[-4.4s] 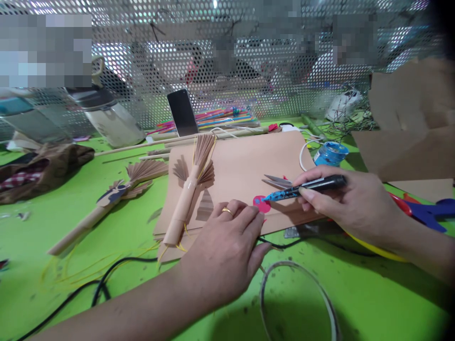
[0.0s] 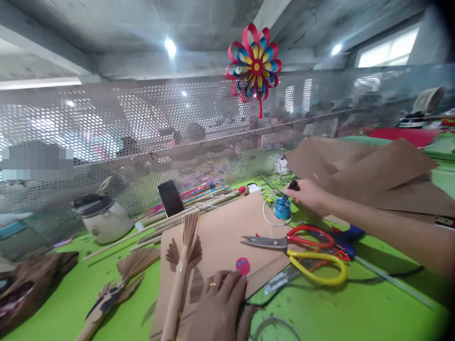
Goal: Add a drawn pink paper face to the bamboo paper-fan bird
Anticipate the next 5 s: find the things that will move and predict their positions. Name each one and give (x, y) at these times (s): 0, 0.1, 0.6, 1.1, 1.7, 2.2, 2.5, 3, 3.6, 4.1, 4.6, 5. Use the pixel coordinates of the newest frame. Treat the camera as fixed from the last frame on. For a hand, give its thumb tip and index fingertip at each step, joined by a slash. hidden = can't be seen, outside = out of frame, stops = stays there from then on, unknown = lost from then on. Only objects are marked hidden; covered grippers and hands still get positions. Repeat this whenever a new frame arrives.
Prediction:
black marker with blue paint-covered tip: (289, 190) (293, 185) (294, 194) (268, 228) (271, 239) (268, 239) (266, 245) stops
right hand: (282, 188)/(285, 191) (288, 182)/(292, 186) (294, 188)/(295, 193) (265, 222)/(266, 225) (269, 239)/(267, 238) (267, 242)/(264, 240) (265, 250)/(260, 246) (264, 254)/(259, 247) (264, 255)/(260, 250) (264, 252)/(261, 249) stops

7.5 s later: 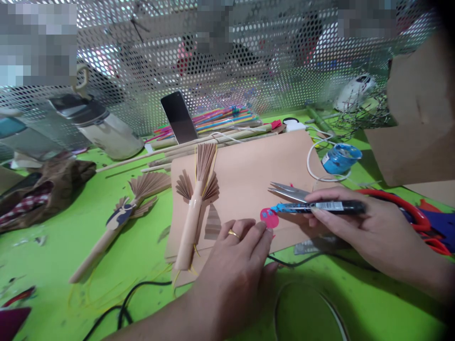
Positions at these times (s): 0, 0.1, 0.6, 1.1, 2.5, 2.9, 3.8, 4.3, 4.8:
black marker with blue paint-covered tip: (319, 207) (319, 208) (318, 211) (321, 206) (309, 219) (312, 217) (327, 210) (325, 209) (322, 211)
right hand: (315, 211)/(308, 204) (314, 212)/(307, 204) (316, 214)/(307, 208) (317, 209)/(309, 202) (306, 227)/(295, 214) (309, 224)/(299, 214) (317, 212)/(314, 208) (316, 209)/(313, 206) (316, 213)/(311, 206)

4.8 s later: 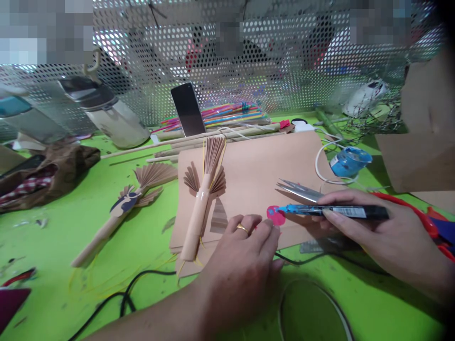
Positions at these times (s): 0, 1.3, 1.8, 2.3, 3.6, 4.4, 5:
black marker with blue paint-covered tip: (333, 210) (333, 214) (333, 211) (385, 178) (443, 146) (325, 201) (322, 204)
right hand: (327, 212)/(321, 205) (325, 215)/(322, 208) (327, 213)/(320, 207) (376, 177)/(363, 177) (446, 141)/(431, 143) (328, 201)/(318, 199) (324, 205)/(314, 199)

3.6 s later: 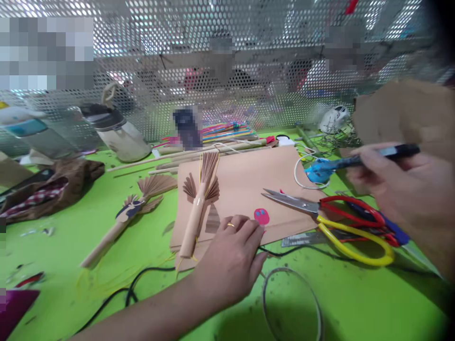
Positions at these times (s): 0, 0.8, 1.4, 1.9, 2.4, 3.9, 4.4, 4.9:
black marker with blue paint-covered tip: (363, 159) (297, 202) (295, 204) (295, 204) (296, 203) (296, 201) (298, 205) (298, 205)
right hand: (361, 156)/(358, 157) (297, 201)/(292, 201) stops

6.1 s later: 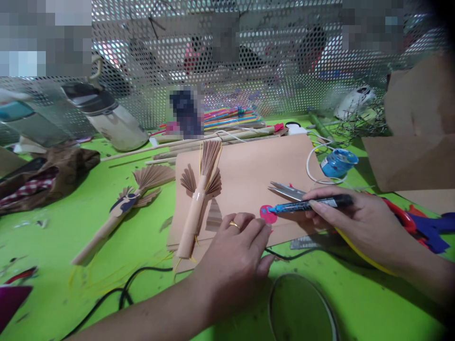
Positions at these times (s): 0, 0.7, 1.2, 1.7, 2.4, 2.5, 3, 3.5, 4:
right hand: (310, 204)/(303, 200) (310, 204)/(305, 201) (309, 203)/(304, 200) (316, 197)/(310, 198) (310, 206)/(304, 201) (312, 205)/(306, 200) (311, 206)/(305, 201) (314, 202)/(307, 197) (306, 210)/(299, 204)

